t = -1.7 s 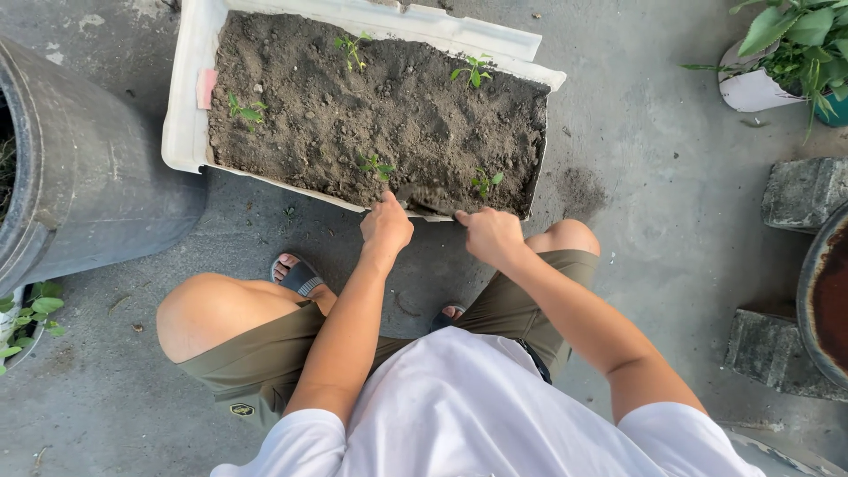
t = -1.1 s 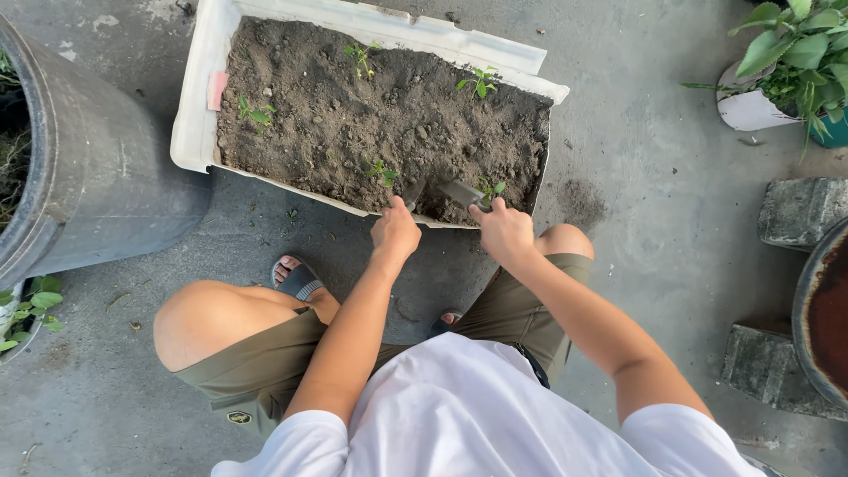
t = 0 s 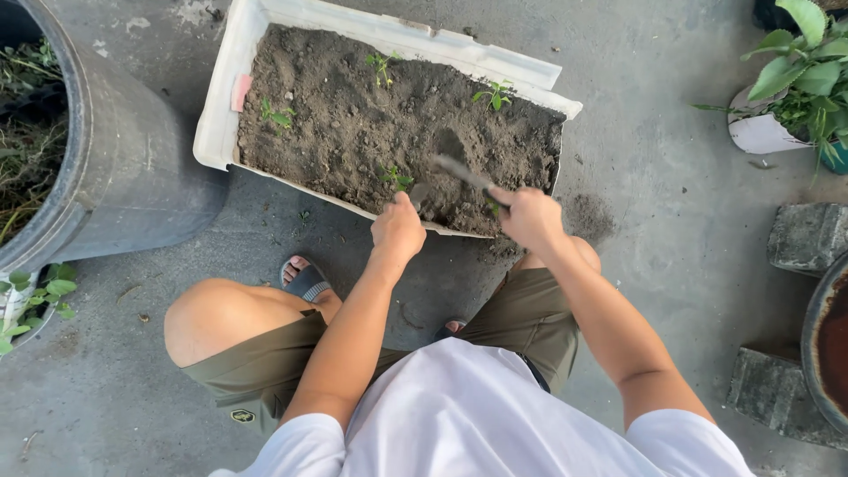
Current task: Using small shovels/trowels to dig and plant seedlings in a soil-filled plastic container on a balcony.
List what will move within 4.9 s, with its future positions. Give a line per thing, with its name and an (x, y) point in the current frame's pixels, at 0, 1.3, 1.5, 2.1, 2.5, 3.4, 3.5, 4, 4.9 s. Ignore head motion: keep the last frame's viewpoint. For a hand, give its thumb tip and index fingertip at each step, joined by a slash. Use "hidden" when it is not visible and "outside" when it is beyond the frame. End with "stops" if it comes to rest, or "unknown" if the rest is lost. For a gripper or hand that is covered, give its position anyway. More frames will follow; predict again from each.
long knife with black handle: (472, 179) (445, 216) (448, 204) (461, 192) (448, 206) (473, 183) (482, 149) (471, 218) (495, 124)
small metal scraper trowel: (416, 197) (418, 218) (419, 201) (408, 220) (413, 220) (418, 195) (423, 178) (417, 146) (463, 193)
left hand: (412, 226)/(401, 209) (416, 215)/(420, 226) (416, 203)/(424, 215) (404, 227)/(407, 249) (412, 219)/(415, 232) (413, 204)/(417, 225) (420, 193)/(415, 204) (410, 159)/(396, 157) (454, 218)/(447, 203)
right hand: (502, 216)/(489, 196) (467, 249)/(455, 224) (470, 246)/(458, 217) (491, 218)/(477, 197) (473, 240)/(461, 215) (499, 221)/(486, 196) (502, 189)/(493, 161) (501, 255)/(486, 229) (527, 156)/(506, 133)

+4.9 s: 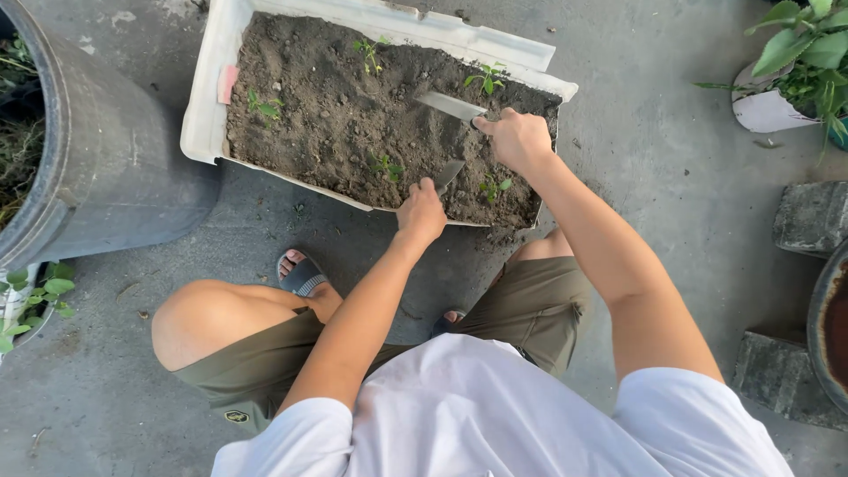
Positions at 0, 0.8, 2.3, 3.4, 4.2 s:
long knife with black handle: (464, 111) (505, 172) (513, 113) (445, 77) (447, 79)
small metal scraper trowel: (441, 184) (449, 182) (404, 116) (412, 128) (408, 131)
left hand: (435, 210)/(427, 195) (440, 210)/(432, 190) (398, 130)/(392, 121) (406, 155)/(395, 135) (405, 144)/(397, 153)
right hand: (499, 140)/(477, 119) (544, 190)/(520, 170) (551, 135)/(524, 119) (491, 56)/(470, 66) (492, 87)/(461, 81)

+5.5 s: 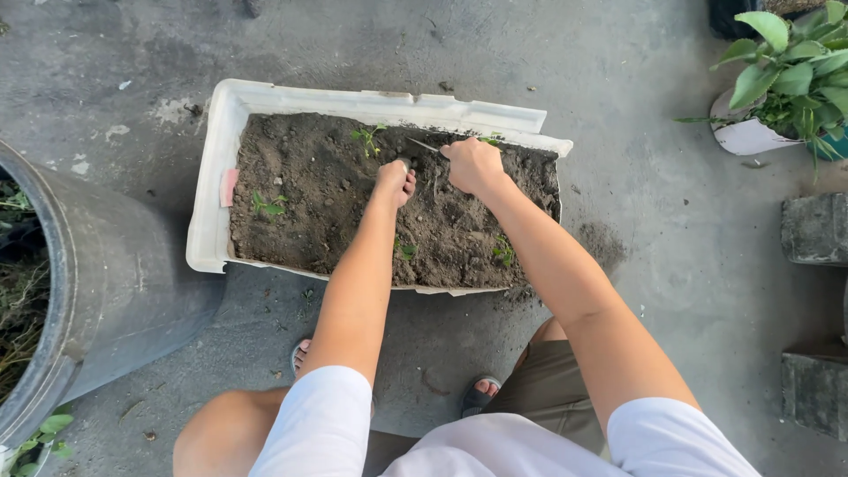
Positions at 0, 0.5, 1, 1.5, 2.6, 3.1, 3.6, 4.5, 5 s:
long knife with black handle: (435, 150) (433, 169) (436, 147) (446, 169) (451, 170) (459, 163) (467, 159) (443, 179) (321, 93)
small metal scraper trowel: (404, 164) (407, 159) (407, 163) (402, 170) (426, 168) (422, 185) (416, 175) (376, 172) (373, 169)
left hand: (404, 168)/(408, 169) (409, 162)/(415, 167) (406, 165)/(410, 169) (402, 176)/(408, 184) (424, 172)/(429, 178) (416, 185)/(420, 196) (410, 184)/(412, 197) (375, 178)/(370, 196) (376, 183)/(381, 195)
right hand: (464, 168)/(444, 150) (451, 198)/(443, 173) (460, 170)/(447, 155) (473, 205)/(458, 184) (463, 213)/(459, 192) (481, 195)/(466, 174) (491, 196)/(477, 171) (485, 216)/(468, 190) (362, 84)/(334, 84)

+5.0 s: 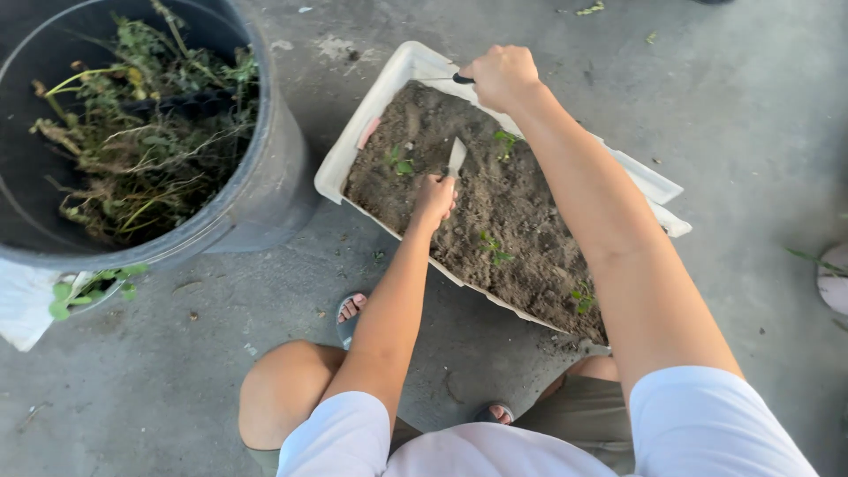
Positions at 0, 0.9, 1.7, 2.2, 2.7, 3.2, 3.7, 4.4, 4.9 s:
long knife with black handle: (447, 78) (507, 132) (472, 109) (480, 109) (527, 124) (555, 167) (569, 192) (545, 206) (537, 216)
small metal scraper trowel: (453, 164) (436, 178) (435, 171) (448, 179) (441, 182) (450, 185) (485, 188) (478, 200) (482, 204)
left hand: (451, 177)/(451, 190) (433, 192)/(432, 197) (441, 179)/(427, 181) (450, 188)/(437, 189) (441, 192)/(429, 194) (448, 194)/(434, 197) (476, 196)/(465, 205) (467, 203)/(460, 222) (477, 212)/(461, 219)
right hand: (488, 84)/(460, 74) (560, 123)/(521, 125) (527, 113)/(494, 106) (531, 104)/(496, 101) (576, 123)/(541, 120) (598, 189)/(575, 166) (599, 227)/(590, 203) (566, 245)/(563, 220) (561, 248)/(558, 227)

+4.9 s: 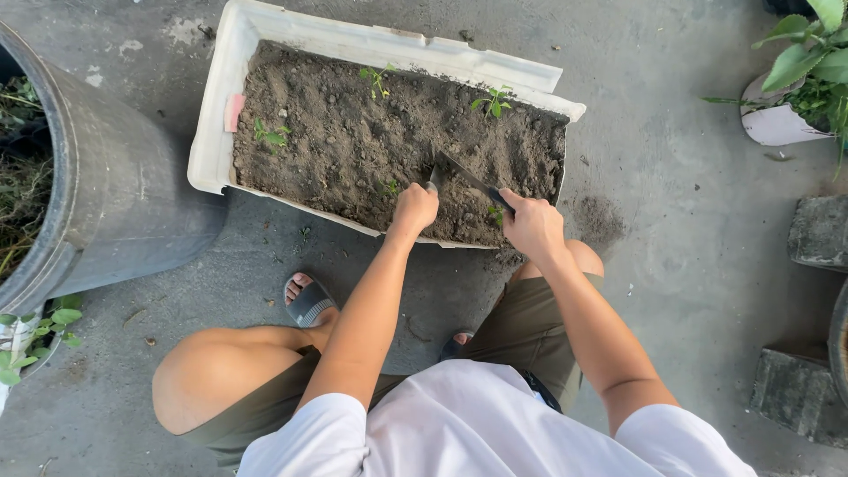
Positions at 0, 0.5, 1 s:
long knife with black handle: (477, 183) (467, 175) (236, 187)
small metal scraper trowel: (435, 179) (423, 166) (236, 169)
left hand: (430, 188)/(419, 198) (419, 181)/(423, 190) (242, 187)/(260, 186)
right hand: (508, 211)/(502, 190) (505, 216)/(496, 188) (310, 215)/(279, 190)

